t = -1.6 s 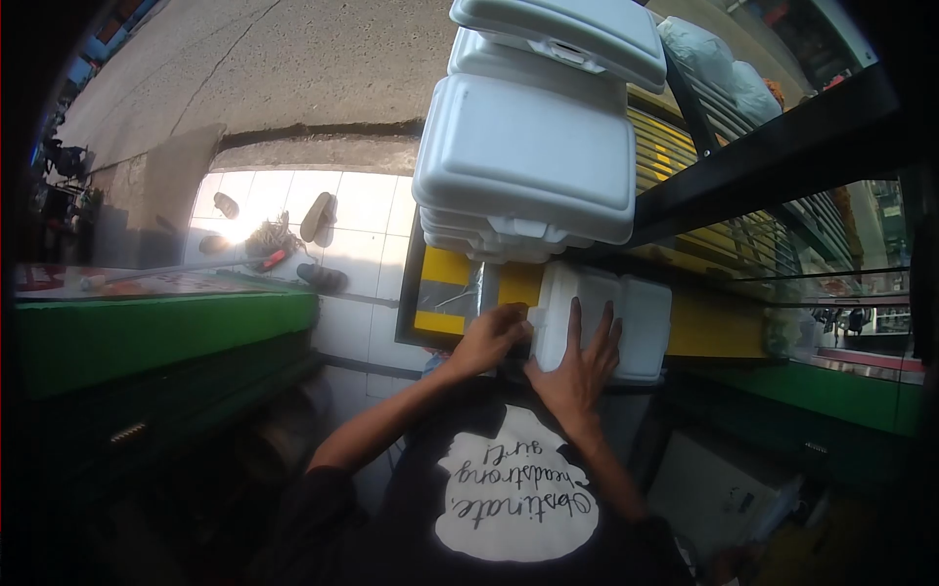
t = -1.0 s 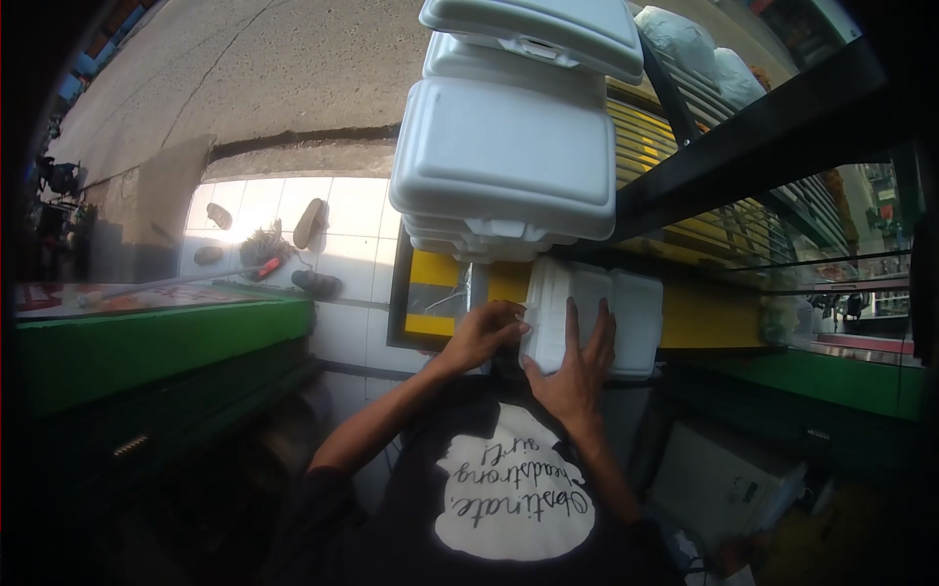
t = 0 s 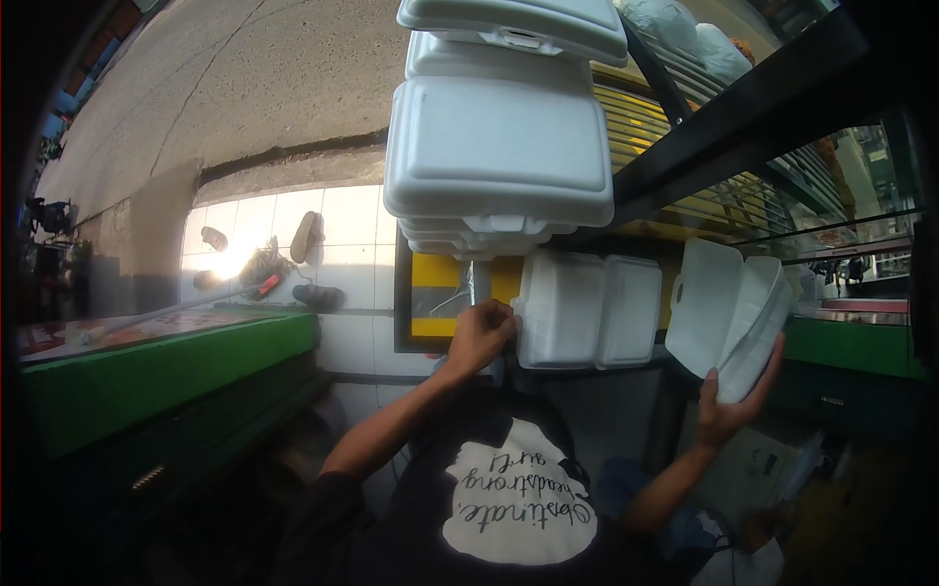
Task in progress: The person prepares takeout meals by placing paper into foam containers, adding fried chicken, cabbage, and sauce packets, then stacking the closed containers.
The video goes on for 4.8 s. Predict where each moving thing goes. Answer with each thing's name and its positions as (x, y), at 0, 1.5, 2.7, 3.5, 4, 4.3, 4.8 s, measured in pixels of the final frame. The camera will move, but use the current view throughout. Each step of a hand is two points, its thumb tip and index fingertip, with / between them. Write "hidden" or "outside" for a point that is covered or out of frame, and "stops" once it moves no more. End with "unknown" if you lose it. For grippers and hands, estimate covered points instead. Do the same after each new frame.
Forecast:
white foam clamshell container: (729, 322) (623, 298) (635, 258) (635, 258) (621, 273) (608, 276) (608, 276)
brown paper sheet: hidden hidden hidden hidden hidden (723, 165) (794, 192)
sliding glass door: hidden (720, 139) (695, 132) (587, 111) (555, 106) (561, 110) (530, 111)
left hand: (516, 317)/(509, 318) (564, 286)/(557, 248) (598, 211)/(568, 180) (601, 242)/(573, 206) (662, 301)/(651, 253) (691, 253)/(690, 217) (678, 231)/(667, 187)
right hand: (716, 373)/(778, 335) (673, 326)/(690, 308) (745, 214)/(767, 188) (782, 225)/(780, 214) (742, 159)/(747, 135) (742, 156)/(748, 131) (811, 215)/(809, 210)

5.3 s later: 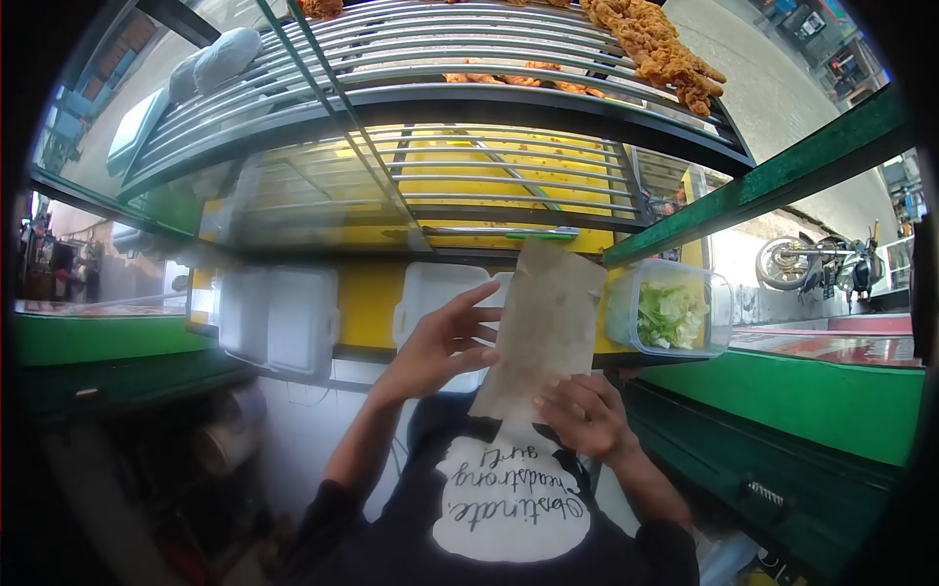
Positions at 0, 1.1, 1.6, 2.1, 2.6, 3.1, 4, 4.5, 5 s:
white foam clamshell container: (467, 319) (490, 330) (488, 330) (450, 338) (393, 359) (393, 342) (391, 321) (386, 334) (403, 324)
brown paper sheet: (543, 334) (539, 335) (536, 337) (490, 344) (408, 347) stops
metal tongs with green grips: (514, 223) (514, 223) (514, 223) (514, 223) (514, 223) (516, 208) (590, 136) (586, 163) (581, 197)
left hand: (481, 359)/(495, 279) (523, 349)/(530, 307) (504, 350)/(523, 316) (451, 434)/(433, 421) (412, 397)/(430, 396) (403, 408)/(416, 388) (395, 384)/(406, 383) (394, 391)/(403, 393) (402, 387)/(412, 384)
right hand: (547, 414)/(541, 402) (561, 361)/(559, 356) (553, 354)/(553, 315) (519, 364)/(523, 316) (508, 272)/(537, 223) (518, 236)/(546, 211) (612, 175)/(622, 149) (594, 104)/(601, 93) (613, 268)/(629, 218)

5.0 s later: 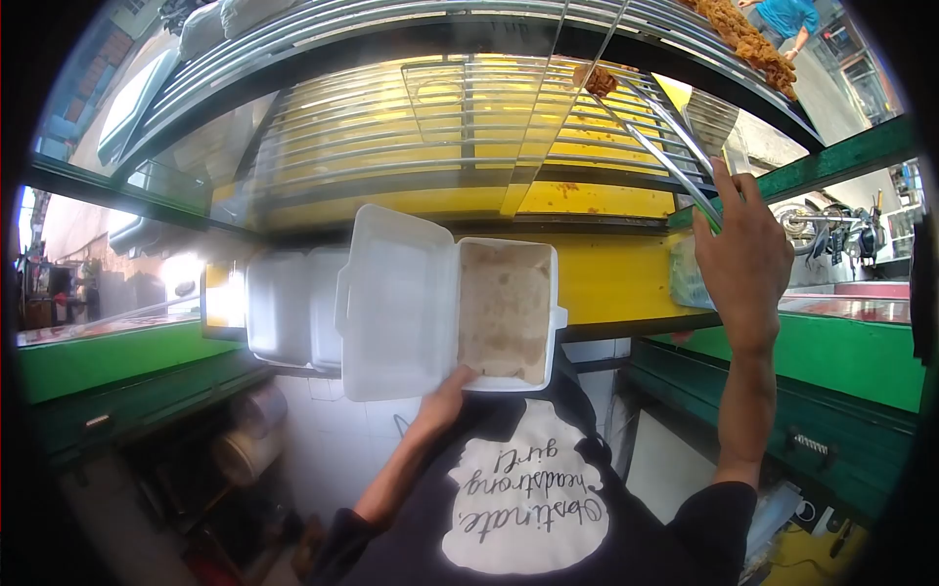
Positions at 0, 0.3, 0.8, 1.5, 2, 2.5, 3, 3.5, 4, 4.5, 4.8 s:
white foam clamshell container: (452, 311) (466, 306) (476, 307) (442, 315) (430, 326) (444, 318) (448, 317) (505, 328) (538, 344) (553, 316) (509, 309)
metal tongs with green grips: (668, 151) (671, 318) (608, 326) (589, 219) (559, 189) (554, 183) (542, 189) (567, 190) stops
fried chicken piece: (596, 81) (575, 222) (515, 282) (484, 286) stops
black and red sauce packet: hidden hidden hidden hidden hidden hidden hidden hidden (704, 175) (742, 279) (616, 314)
left hand: (466, 378)/(474, 374) (476, 369)/(481, 368) (478, 375)/(481, 373) (451, 392)/(465, 376) (443, 405)/(459, 382) (448, 397)/(464, 376) (469, 377)/(470, 372) (544, 381)/(542, 370) (588, 395)/(559, 361) (586, 375)/(584, 369) (529, 381)/(524, 365)
right hand: (710, 218)/(720, 168) (712, 394)/(734, 325) (667, 382)/(670, 327) (612, 247)/(618, 212) (567, 210)/(576, 151) (569, 202)/(587, 151) (578, 204)/(600, 160) (750, 216)/(744, 210) (711, 184)/(707, 180) (755, 285)/(755, 272) (640, 338)/(626, 323)

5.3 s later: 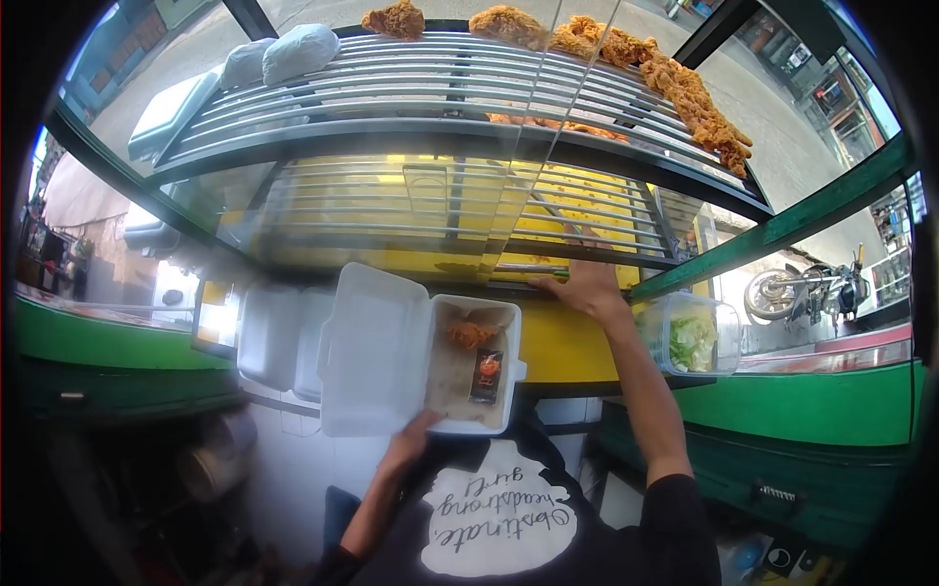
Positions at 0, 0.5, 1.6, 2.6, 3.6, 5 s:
white foam clamshell container: (425, 359) (441, 353) (513, 365) (541, 357) (544, 357) (537, 360)
metal tongs with green grips: (536, 258) (563, 276) (750, 334) (777, 342) (715, 375) (688, 385)
pale cabbage pieces: hidden hidden (718, 346) (718, 339) (579, 394) (579, 394)
left hand: (435, 420)/(434, 409) (444, 414)/(451, 405) (537, 423)/(534, 417) (560, 418)/(559, 413) stops
right hand: (540, 276)/(572, 223) (583, 302)/(603, 295) (764, 338)/(764, 335) (806, 342)/(800, 344) (760, 386)/(753, 358) (726, 402)/(717, 375)

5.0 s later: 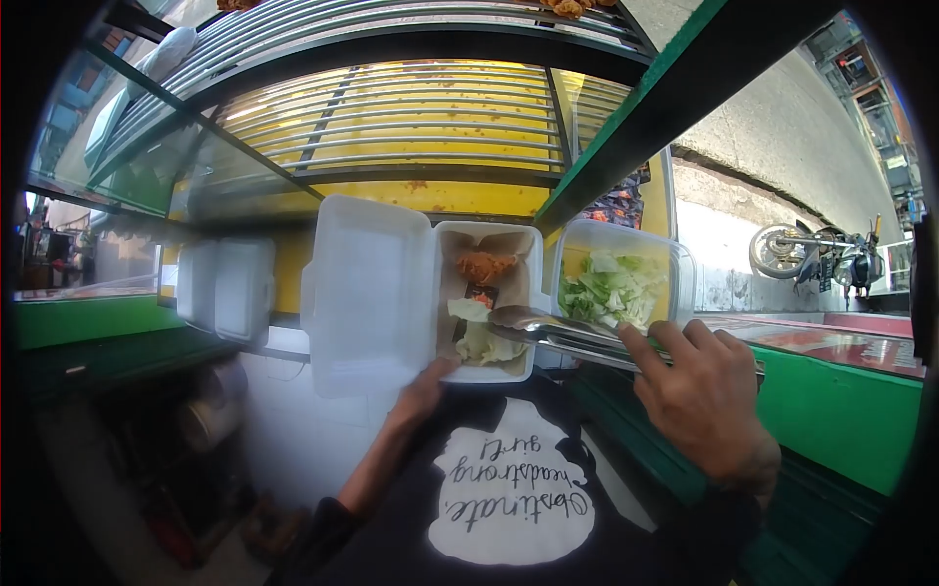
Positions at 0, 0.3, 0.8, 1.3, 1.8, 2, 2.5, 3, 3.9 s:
white foam clamshell container: (430, 300) (424, 298) (426, 298) (433, 298) (429, 296) (424, 295) (401, 299) (340, 319) (311, 314)
metal tongs with green grips: (602, 343) (681, 329) (686, 291) (695, 319) (632, 347) (603, 356) (553, 298) (435, 197) (467, 196)
small green cabbage leaf: hidden (581, 286) (602, 265) (599, 271) (498, 315) (345, 329) stops
sliding glass door: (176, 154) (176, 154) (176, 154) (176, 154) (176, 154) (176, 154) (176, 154) (176, 154) (193, 136)
left hand: (448, 370)/(455, 364) (444, 367)/(448, 363) (444, 362)/(444, 342) (455, 357)/(461, 359) (449, 353)/(461, 358) (451, 356)/(461, 356) (428, 367)/(428, 358) (365, 375)/(370, 367) (330, 378)/(336, 371)
right hand: (654, 376)/(636, 332) (728, 388)/(732, 325) (716, 315)/(713, 287) (751, 362)/(751, 318) (704, 388)/(699, 336) (664, 387)/(655, 345) (605, 358)/(610, 311) (451, 227)/(466, 195) (273, 201)/(262, 188)

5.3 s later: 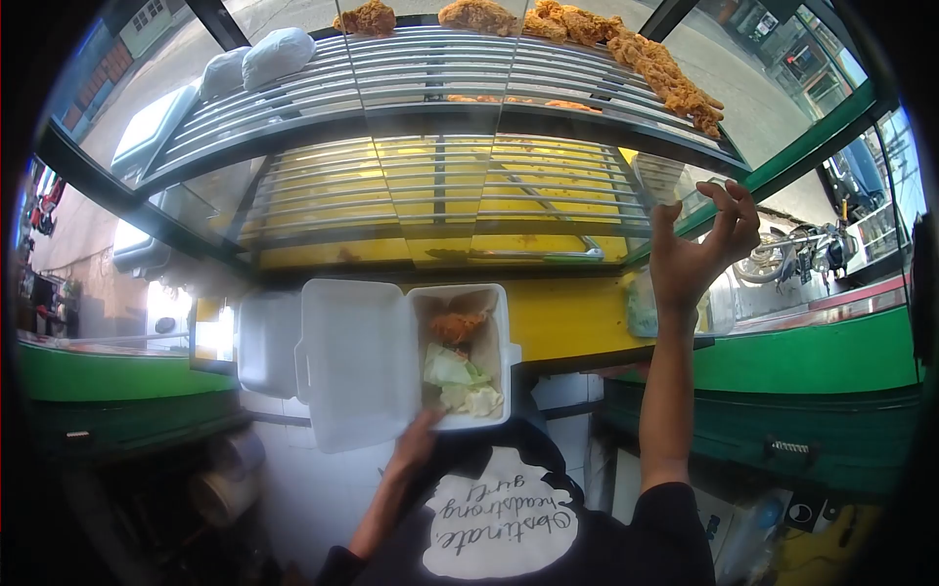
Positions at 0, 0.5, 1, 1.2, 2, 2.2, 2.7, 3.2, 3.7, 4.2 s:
white foam clamshell container: (411, 360) (434, 350) (463, 340) (507, 344) (513, 343) (520, 354) (483, 392) (302, 475) (194, 440) (192, 352)
sliding glass door: (602, 168) (573, 169) (573, 169) (573, 169) (573, 169) (573, 169) (573, 169) (573, 169) (573, 169) hidden
left hand: (434, 419)/(439, 413) (451, 408)/(448, 409) (428, 379)/(428, 364) (487, 359)/(458, 330) (501, 361)/(466, 330) (503, 367)/(481, 335) (468, 432)/(437, 415) (282, 513)/(281, 490) (185, 472)/(191, 451) (170, 365)/(176, 347)
right hand: (677, 206)/(702, 186) (526, 345)/(519, 343) (548, 338)/(542, 336) (552, 334)/(544, 333) (553, 320)/(550, 309) (536, 324)/(544, 297) (498, 365)/(505, 336) (312, 454)/(313, 407) (210, 432)/(200, 389) (237, 379)/(231, 339)

